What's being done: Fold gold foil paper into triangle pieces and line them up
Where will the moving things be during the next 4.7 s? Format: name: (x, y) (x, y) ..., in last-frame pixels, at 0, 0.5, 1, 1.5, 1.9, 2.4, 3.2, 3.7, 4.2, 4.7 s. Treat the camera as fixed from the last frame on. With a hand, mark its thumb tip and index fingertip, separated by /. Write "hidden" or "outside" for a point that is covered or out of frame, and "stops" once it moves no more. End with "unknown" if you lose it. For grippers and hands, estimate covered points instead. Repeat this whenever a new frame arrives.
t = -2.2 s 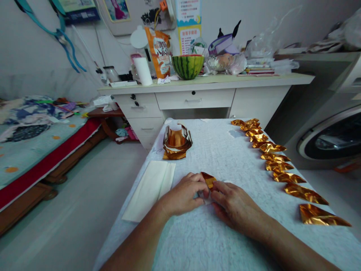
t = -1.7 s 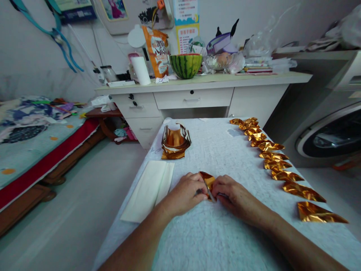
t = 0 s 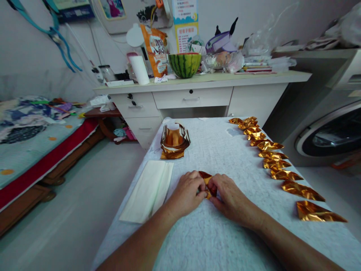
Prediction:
left hand: (204, 192)/(204, 193) (200, 193)/(205, 193) (197, 193)/(204, 193) (195, 193)/(205, 193) (196, 193)/(205, 193) (195, 197)/(205, 194) (193, 179)/(195, 175) (196, 182)/(200, 182) (198, 186)/(203, 182) (194, 193)/(205, 185)
right hand: (213, 195)/(211, 193) (210, 193)/(210, 192) (205, 192)/(208, 190) (215, 197)/(206, 187) (219, 201)/(206, 187) (221, 198)/(215, 197) (221, 192)/(213, 193) (220, 191)/(211, 194) (220, 195)/(211, 195) (219, 191)/(215, 196)

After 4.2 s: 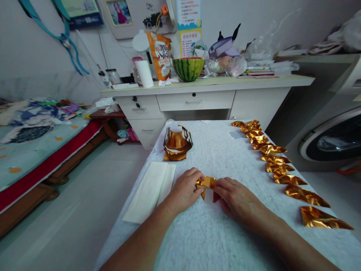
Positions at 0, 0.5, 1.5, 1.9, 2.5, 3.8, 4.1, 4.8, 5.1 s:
folded gold foil paper: (209, 184) (209, 184) (211, 184) (211, 184) (211, 184) (214, 181) (215, 181) (213, 182) (213, 186)
left hand: (200, 188)/(205, 184) (196, 195)/(207, 187) (203, 187)/(205, 190) (203, 186)/(202, 189) (202, 185)/(200, 187) (206, 184)/(204, 189) (207, 181)/(203, 189) (205, 184)/(206, 188) (203, 187)/(207, 181)
right hand: (222, 198)/(214, 198) (221, 194)/(217, 199) (222, 190)/(219, 196) (220, 186)/(221, 192) (220, 184)/(224, 190) (220, 182)/(222, 190) (220, 182)/(224, 192) (221, 182)/(223, 191) (220, 184)/(221, 189)

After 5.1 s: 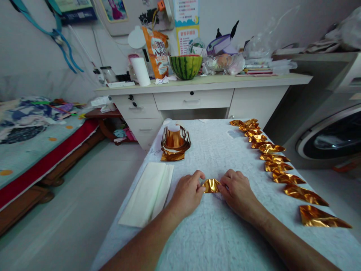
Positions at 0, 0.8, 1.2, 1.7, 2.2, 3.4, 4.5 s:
left hand: (201, 188)/(206, 181) (198, 188)/(204, 189) (201, 189)/(204, 189) (201, 190)/(203, 189) (200, 190)/(203, 189) (201, 191)/(205, 187) (203, 185)/(208, 185)
right hand: (219, 184)/(220, 189) (214, 186)/(214, 190) (207, 188)/(211, 187) (215, 186)/(216, 185) (225, 184)/(221, 182) (224, 189)/(217, 186) (223, 184)/(219, 185)

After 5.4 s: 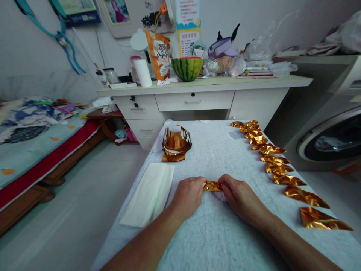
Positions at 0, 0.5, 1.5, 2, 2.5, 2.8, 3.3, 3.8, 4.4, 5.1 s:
folded gold foil paper: (213, 186) (212, 186) (213, 187) (218, 191) (218, 185) (217, 184) (217, 189) (218, 190) stops
left hand: (203, 184)/(209, 188) (203, 184)/(208, 187) (203, 181)/(208, 178) (208, 188)/(212, 187) (206, 182)/(205, 180) (208, 185)/(207, 181) (209, 190)/(205, 186) (210, 192)/(206, 189) stops
right hand: (222, 184)/(219, 188) (222, 185)/(220, 188) (222, 186)/(217, 181) (227, 185)/(223, 187) (229, 191)/(221, 188) (228, 190)/(226, 189) (229, 192)/(226, 190) (229, 192)/(228, 190) stops

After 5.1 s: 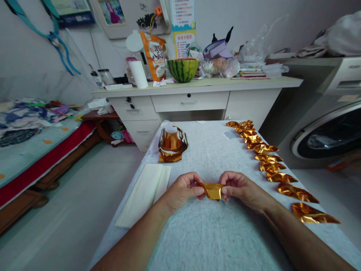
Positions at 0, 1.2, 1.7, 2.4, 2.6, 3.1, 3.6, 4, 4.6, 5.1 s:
folded gold foil paper: (213, 190) (212, 183) (209, 185) (208, 186) (209, 185) (209, 184) (211, 185) (211, 186) (213, 186) (214, 188)
left hand: (207, 191)/(201, 186) (204, 189)/(206, 183) (198, 185)/(203, 184) (198, 184)/(202, 182) (199, 185)/(204, 184) (197, 186)/(201, 183) (200, 179)/(202, 182) (203, 181)/(201, 184) (207, 185)/(202, 186) (208, 189)/(202, 189)
right hand: (221, 189)/(223, 189) (219, 180)/(220, 182) (217, 184)/(218, 186) (215, 186)/(215, 189) (217, 184)/(217, 187) (216, 189)/(212, 179) (219, 182)/(221, 187) (223, 186)/(223, 188) (222, 185)/(223, 186) (223, 185)/(222, 185)

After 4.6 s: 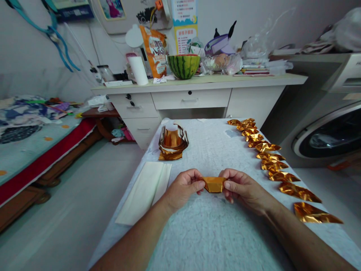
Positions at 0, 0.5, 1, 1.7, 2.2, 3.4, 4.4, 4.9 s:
folded gold foil paper: (214, 184) (215, 186) (214, 185) (212, 182) (211, 183) (210, 180) (207, 170) (223, 150)
left hand: (208, 184)/(202, 184) (209, 188)/(203, 187) (206, 186)/(202, 183) (198, 187)/(207, 188) (201, 182)/(204, 182) (201, 180)/(205, 176) (193, 175)/(195, 163) (194, 181)/(198, 168)
right hand: (224, 184)/(224, 185) (224, 184)/(223, 184) (223, 181)/(222, 181) (219, 177)/(223, 181) (219, 180)/(220, 183) (220, 180)/(220, 181) (221, 179)/(215, 178) (230, 170)/(226, 160)

